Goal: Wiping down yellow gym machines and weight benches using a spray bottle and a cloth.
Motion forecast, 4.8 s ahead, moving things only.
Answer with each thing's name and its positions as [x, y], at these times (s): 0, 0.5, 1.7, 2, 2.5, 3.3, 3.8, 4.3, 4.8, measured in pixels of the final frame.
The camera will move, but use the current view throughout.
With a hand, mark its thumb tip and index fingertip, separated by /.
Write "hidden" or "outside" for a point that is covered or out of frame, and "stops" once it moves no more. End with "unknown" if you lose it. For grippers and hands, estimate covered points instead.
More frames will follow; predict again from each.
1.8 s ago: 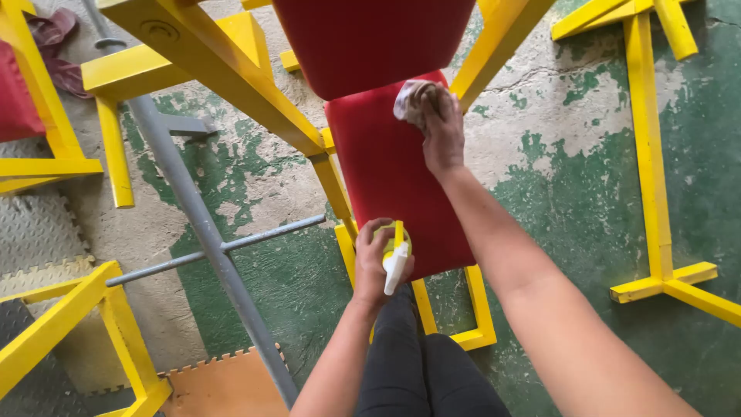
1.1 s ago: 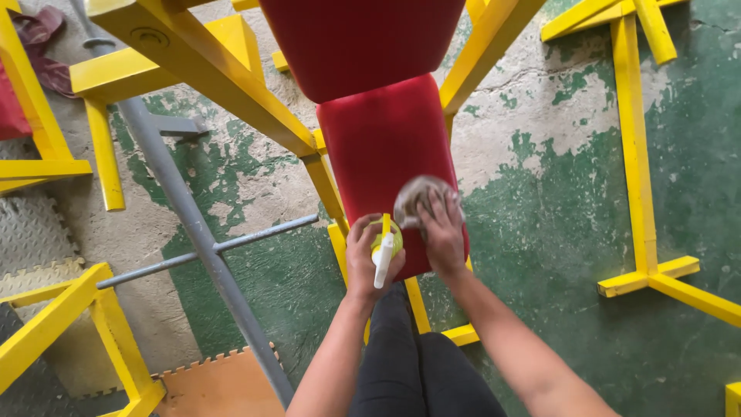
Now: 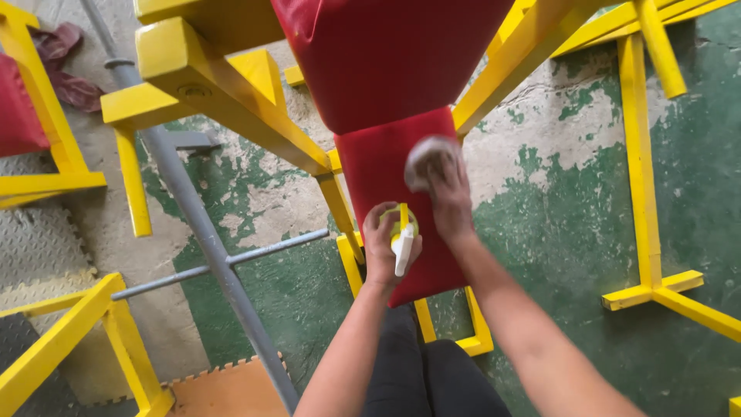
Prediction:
yellow-green spray bottle with white nozzle: [402, 235] [403, 234] [402, 240] [397, 270] [342, 327] outside outside outside outside
stained white cloth: [430, 162] [438, 171] [470, 271] [416, 288] [383, 291] [363, 359] outside [469, 398] [466, 382]
left hand: [418, 239]/[403, 216] [421, 238]/[407, 215] [413, 236]/[398, 216] [404, 264]/[394, 250] [364, 325]/[342, 314] outside outside outside outside
right hand: [436, 187]/[430, 167] [447, 185]/[445, 164] [471, 267]/[463, 260] [427, 269]/[417, 262] [388, 271]/[371, 267] [384, 341]/[343, 334] outside/[411, 375] outside/[449, 378] [501, 398]/[447, 362]

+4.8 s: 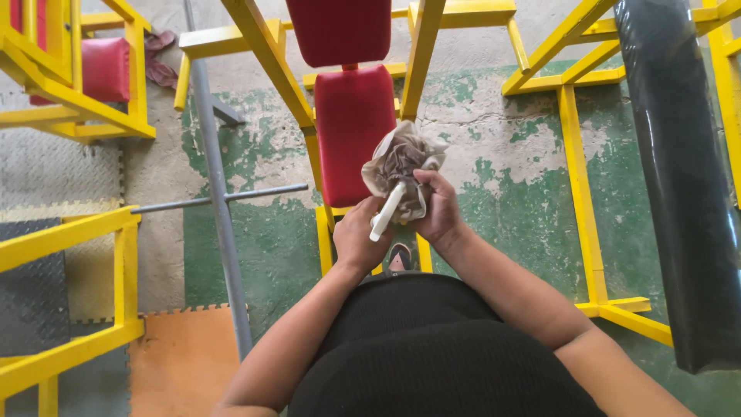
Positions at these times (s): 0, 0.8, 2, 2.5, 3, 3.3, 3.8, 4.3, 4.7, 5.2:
yellow-green spray bottle with white nozzle: [384, 217] [357, 215] [372, 199] [358, 197] [355, 195] [357, 193] [359, 198] [367, 195] [406, 195] [483, 191]
stained white cloth: [404, 168] [377, 170] [423, 158] [415, 165] [416, 169] [416, 165] [419, 177] [417, 180] [464, 181] [523, 197]
left hand: [386, 226]/[386, 204] [364, 226]/[360, 199] [376, 213]/[381, 178] [361, 213]/[371, 177] [357, 210]/[371, 174] [359, 206]/[370, 170] [359, 211]/[378, 179] [369, 205]/[387, 175] [417, 206]/[424, 169] [499, 202]/[502, 166]
right hand: [418, 170]/[397, 163] [381, 170]/[370, 164] [423, 154]/[427, 145] [422, 150]/[421, 151] [416, 155]/[418, 151] [412, 168]/[413, 158] [435, 157]/[435, 156] [412, 167]/[416, 160] [462, 172]/[468, 167] [531, 186]/[529, 181]

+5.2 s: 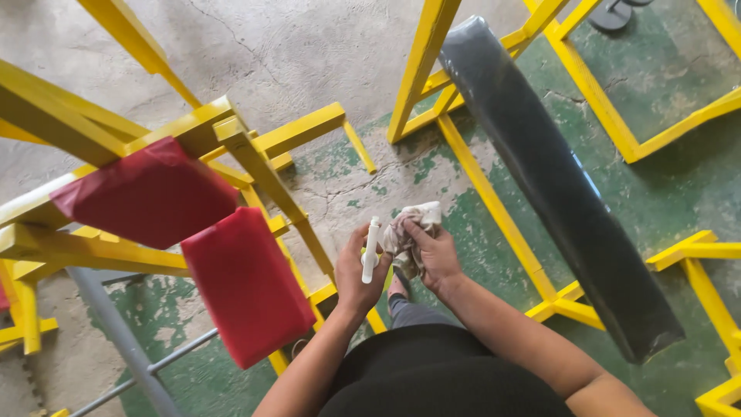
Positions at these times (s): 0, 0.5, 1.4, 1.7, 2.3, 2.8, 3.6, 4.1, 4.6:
yellow-green spray bottle with white nozzle: [372, 254] [390, 226] [422, 138] [427, 121] [420, 94] [421, 70] [423, 56] [422, 64] [419, 62]
stained white cloth: [411, 234] [429, 204] [479, 125] [473, 97] outside [434, 9] [445, 18] [438, 15] [458, 8]
left hand: [390, 256]/[374, 224] [403, 227]/[388, 195] [441, 135]/[425, 112] [447, 118]/[430, 93] [440, 88]/[420, 65] [441, 55]/[411, 43] [440, 45]/[412, 25] [436, 57]/[409, 34] [433, 56]/[406, 33]
right hand: [410, 222]/[407, 218] [430, 207]/[432, 190] [492, 119]/[481, 108] [501, 86]/[479, 81] outside [435, 17]/outside [447, 17]/[424, 4] [431, 26]/[419, 3] [459, 5]/outside

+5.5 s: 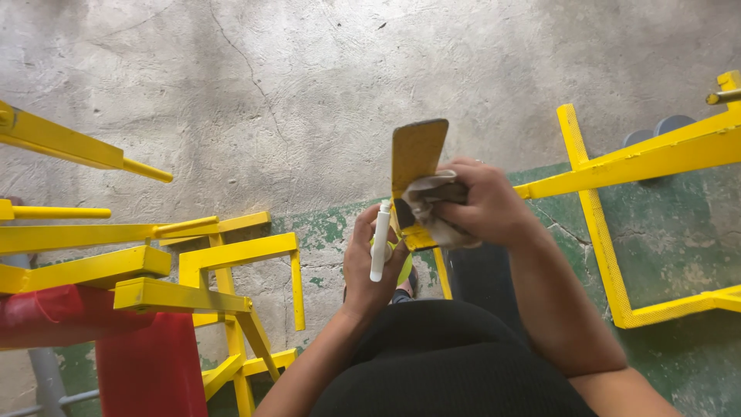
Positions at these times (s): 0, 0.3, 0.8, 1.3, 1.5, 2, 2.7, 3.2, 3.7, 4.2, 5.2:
stained white cloth: [438, 208] [441, 199] [418, 158] [415, 192] [418, 163] [412, 175] [411, 178] [440, 197] [425, 216] [407, 229] [449, 243]
left hand: [408, 242]/[381, 206] [410, 248]/[384, 211] [410, 244]/[384, 208] [406, 242]/[378, 206] [407, 243]/[379, 207] [404, 244]/[374, 209] [402, 244]/[372, 213] [403, 240]/[376, 203] [401, 245]/[377, 205] [412, 238]/[384, 201] [418, 240]/[398, 202]
right hand: [434, 211]/[429, 183] [425, 196]/[456, 131] [414, 144]/[432, 98] [407, 197]/[457, 123] [399, 170]/[448, 93] [406, 159]/[436, 126] [394, 173]/[452, 88] [439, 197]/[431, 142] [423, 229]/[424, 163] [422, 247]/[420, 199] [459, 255]/[447, 231]

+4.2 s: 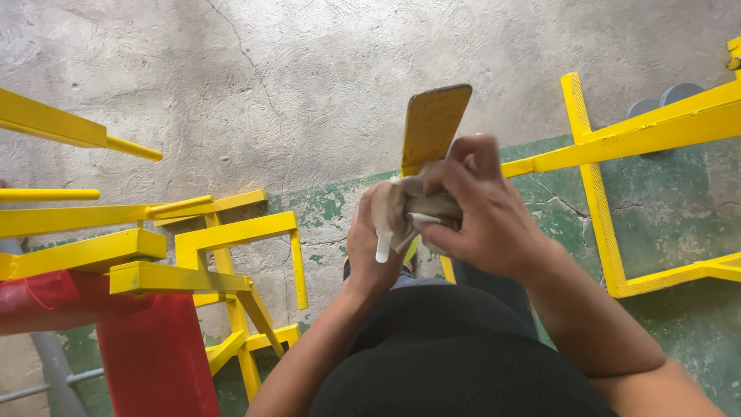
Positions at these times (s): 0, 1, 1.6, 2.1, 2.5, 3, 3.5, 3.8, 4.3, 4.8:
yellow-green spray bottle with white nozzle: [387, 244] [401, 223] [395, 223] [403, 211] [389, 204] [377, 205] [390, 201] [394, 201] [392, 212] [395, 221]
stained white cloth: [413, 211] [458, 225] [488, 145] [467, 165] [427, 156] [460, 136] [435, 141] [447, 62] [445, 111] [399, 42]
left hand: [417, 219]/[387, 180] [422, 221]/[400, 180] [415, 214]/[399, 177] [426, 203]/[404, 168] [414, 188]/[388, 168] [407, 193]/[376, 170] [410, 185]/[388, 163] [418, 188]/[392, 163] [417, 197]/[387, 169] [423, 204]/[388, 176]
right hand: [429, 230]/[428, 179] [468, 238]/[456, 213] [497, 155]/[492, 131] [463, 185]/[470, 151] [427, 170]/[421, 150] [451, 159]/[462, 121] [441, 155]/[437, 124] [458, 58]/[423, 48] [445, 109]/[421, 106] [453, 22]/[427, 24]

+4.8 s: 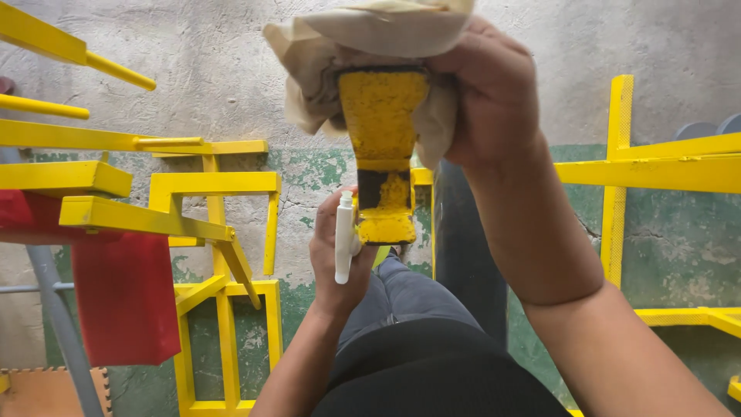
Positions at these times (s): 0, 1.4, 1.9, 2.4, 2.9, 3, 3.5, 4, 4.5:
yellow-green spray bottle with white nozzle: [348, 240] [330, 245] [310, 249] [318, 255] [321, 261] [320, 260] [317, 259] [318, 261] [313, 255]
stained white cloth: [370, 52] [387, 122] [441, 137] [498, 153] [435, 200] [440, 199] [428, 188] [453, 186] [440, 187]
left hand: [385, 228]/[353, 190] [364, 238]/[338, 196] [345, 243]/[323, 200] [351, 250]/[332, 207] [352, 257]/[333, 217] [351, 256]/[332, 215] [346, 250]/[325, 212] [347, 253]/[324, 216] [341, 247]/[317, 209]
right hand: [441, 41]/[408, 37] [461, 117]/[424, 115] [441, 150]/[444, 125] [442, 179]/[469, 168] [416, 205]/[428, 188] [415, 204]/[433, 187] [408, 190]/[416, 175] [412, 181]/[434, 162] [421, 181]/[417, 178]

